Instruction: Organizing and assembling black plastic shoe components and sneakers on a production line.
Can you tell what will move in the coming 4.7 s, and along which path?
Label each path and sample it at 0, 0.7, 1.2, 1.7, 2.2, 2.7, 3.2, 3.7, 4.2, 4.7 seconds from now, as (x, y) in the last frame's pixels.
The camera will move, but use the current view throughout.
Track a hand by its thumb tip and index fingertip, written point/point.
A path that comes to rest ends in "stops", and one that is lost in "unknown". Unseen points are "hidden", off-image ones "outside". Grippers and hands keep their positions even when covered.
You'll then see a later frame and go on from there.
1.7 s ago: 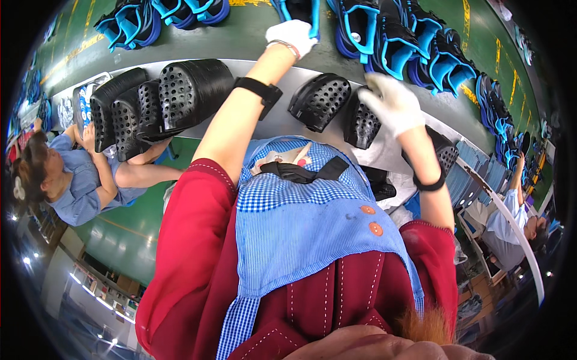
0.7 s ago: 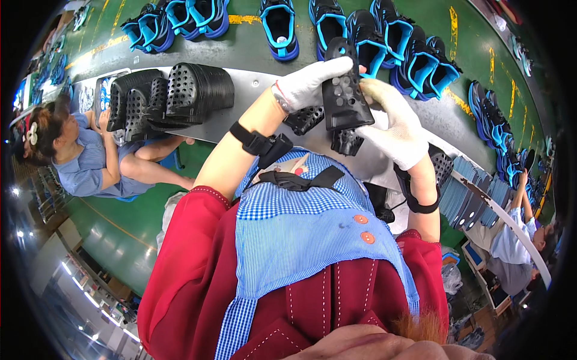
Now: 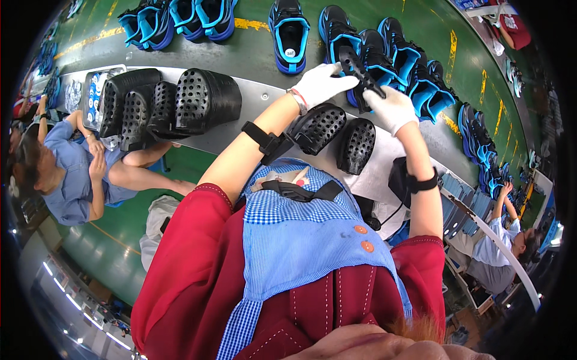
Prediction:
black and blue sneaker: (339, 31) (330, 32) (320, 34) (283, 32) stops
black and blue sneaker: (377, 54) (377, 54) (377, 54) (353, 60) (348, 58) (348, 58) (348, 58) (338, 36) (330, 32) (323, 31)
black and blue sneaker: (399, 47) (399, 47) (399, 47) (388, 58) (388, 75) stops
black perforated plastic shoe insert: (321, 128) (321, 128) (321, 128) (321, 128) (321, 128) (325, 130) (324, 115) (351, 75) hidden hidden
left hand: (352, 84)/(339, 72) (341, 83)/(341, 80) (325, 71)/(318, 62) (354, 102)/(349, 91) (336, 93)/(332, 78) (302, 125)/(296, 118) (326, 84)/(333, 81) (336, 57)/(333, 65) (345, 78)/(340, 71) (336, 77)/(331, 78)
right hand: (366, 96)/(374, 101) (328, 48)/(337, 54) (341, 42)/(346, 42) (378, 79)/(382, 73) (332, 142)/(343, 131) (328, 160)/(332, 142) (337, 149)/(346, 114) (358, 95)/(372, 98) (346, 49)/(350, 53) (322, 45)/(329, 46)

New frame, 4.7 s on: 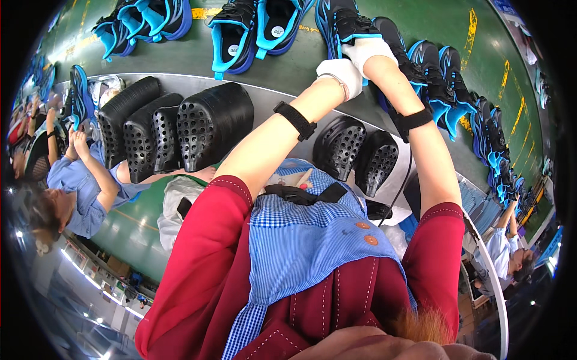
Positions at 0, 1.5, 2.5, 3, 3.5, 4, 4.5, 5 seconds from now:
black and blue sneaker: (345, 27) (301, 48) stops
black and blue sneaker: (398, 49) (398, 49) (372, 50) (364, 41) (361, 40) (329, 52) (319, 60) (319, 60)
black perforated plastic shoe insert: (380, 163) (389, 176) (397, 98) hidden hidden hidden hidden hidden
black perforated plastic shoe insert: (343, 148) (343, 148) (343, 148) (343, 148) (343, 148) (345, 140) (351, 163) (375, 138)
left hand: (358, 81)/(352, 79) (401, 174)/(399, 158) (384, 122)/(392, 93) (358, 95)/(358, 89) (358, 91)/(354, 86) (319, 80)/(326, 60) (367, 130)/(369, 124) (388, 106)/(383, 100)
right hand: (344, 45)/(352, 43) (383, 214)/(405, 188) (409, 111)/(415, 115) (356, 62)/(368, 69) (351, 50)/(357, 54) (343, 177)/(351, 152) (358, 211)/(371, 183) (375, 180)/(384, 162)

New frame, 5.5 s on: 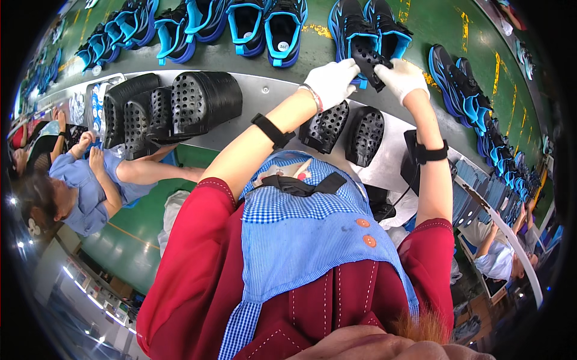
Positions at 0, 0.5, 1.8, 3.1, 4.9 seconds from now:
black and blue sneaker: (350, 31) (345, 30) (316, 37) (299, 21) (299, 21)
black and blue sneaker: (389, 34) (389, 34) (389, 34) (389, 34) (323, 29)
black and blue sneaker: (449, 83) (449, 83) (449, 83) (449, 83) (424, 64)
black and blue sneaker: (472, 90) (472, 90) (472, 90) (472, 90) (454, 69)
black perforated plastic shoe insert: (366, 135) (366, 135) (369, 137) (360, 65) hidden
left hand: (355, 89)/(357, 72) (359, 78)/(354, 74) (317, 72)/(327, 49) (355, 58)/(355, 61) (326, 70)/(319, 59)
right hand: (381, 68)/(390, 72) (344, 47)/(359, 55) (363, 168)/(371, 149) (358, 85)/(372, 89) (440, 79)/(446, 83)

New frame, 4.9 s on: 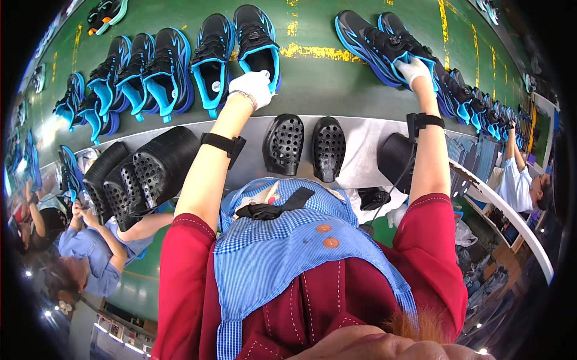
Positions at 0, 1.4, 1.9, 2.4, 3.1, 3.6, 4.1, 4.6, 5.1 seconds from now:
black and blue sneaker: (258, 49) (246, 58) (212, 69) stops
black and blue sneaker: (374, 49) (288, 67) (288, 67) (288, 67) (271, 44) (272, 41) (274, 50) (259, 50) (246, 55)
black and blue sneaker: (408, 45) (315, 47) stops
black perforated plastic shoe insert: (285, 144) (281, 142) (281, 145) (269, 142) (284, 73) hidden hidden hidden hidden
left hand: (272, 92)/(262, 83) (259, 87)/(252, 72) (246, 124)/(241, 110) (249, 102)/(257, 94) (279, 104)/(277, 89) (281, 91)/(282, 88) (277, 87)/(276, 83) (275, 98)/(274, 78) (265, 119)/(263, 106)
right hand: (395, 60)/(404, 60) (288, 171)/(292, 144) (287, 176)/(291, 156) (292, 177)/(298, 142) (293, 84)/(309, 83) (264, 60)/(277, 61) (265, 73)/(273, 63) (323, 176)/(326, 157) (323, 173)/(328, 150)

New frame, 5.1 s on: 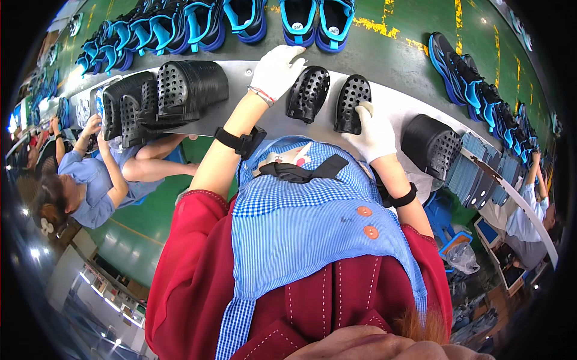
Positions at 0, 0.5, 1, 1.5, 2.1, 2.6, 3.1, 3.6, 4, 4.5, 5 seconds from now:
black and blue sneaker: (298, 22) (298, 22) (298, 22) (298, 22) (298, 22) (298, 22) (281, 3) outside outside (253, 3) (256, 8)
black and blue sneaker: (334, 23) (334, 23) (334, 23) outside outside outside stops
black perforated plastic shoe insert: hidden hidden hidden hidden hidden hidden hidden (267, 30) (259, 50) (260, 7) hidden
black perforated plastic shoe insert: (352, 103) (332, 89) (311, 59) (334, 26) hidden hidden hidden hidden hidden hidden hidden
left hand: (302, 61)/(303, 49) (321, 57)/(342, 66) (310, 51)/(321, 50) (323, 46)/(322, 27) (329, 49)/(332, 46) (291, 36)/(287, 26) (281, 33)/(272, 22) (223, 9)/(251, 5) (235, 7)/(246, 16) (272, 30)/(266, 25) (280, 31)/(282, 31)
right hand: (350, 134)/(360, 110) (340, 136)/(351, 97) (322, 89)/(336, 81) (341, 27)/(357, 42) (311, 5)/(323, 10) (276, 7)/(286, 7) (275, 6)/(284, 7) (305, 34)/(294, 17) (256, 61)/(285, 58) (263, 4)/(283, 6) outside

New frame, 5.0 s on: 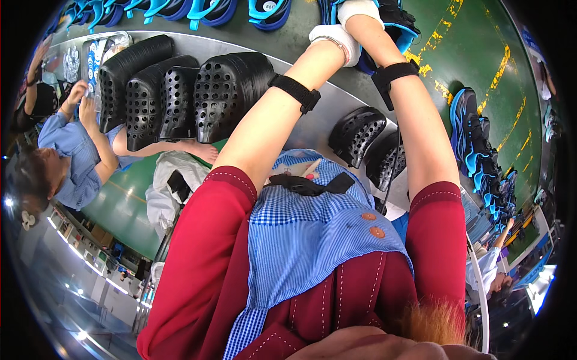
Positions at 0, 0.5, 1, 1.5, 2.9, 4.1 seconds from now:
black and blue sneaker: (341, 13) (338, 22) (312, 2) stops
black and blue sneaker: hidden (464, 131) (464, 131) (464, 131) (423, 60) (434, 46)
black and blue sneaker: hidden hidden (479, 157) (479, 157) (452, 90) (484, 129)
black perforated plastic shoe insert: (361, 136) (357, 133) (377, 133) (398, 168) stops
black perforated plastic shoe insert: hidden hidden (350, 125) (356, 126) (385, 117) (428, 94)
left hand: (352, 49)/(349, 46) (346, 43)/(345, 28) (344, 120)/(347, 100) (347, 159)/(361, 133) (369, 152)/(383, 121) (425, 67)/(411, 70)
right hand: outside (353, 161)/(365, 123) (389, 151)/(390, 131) (389, 193)/(392, 177) (432, 82)/(435, 89) (430, 116)/(434, 121)

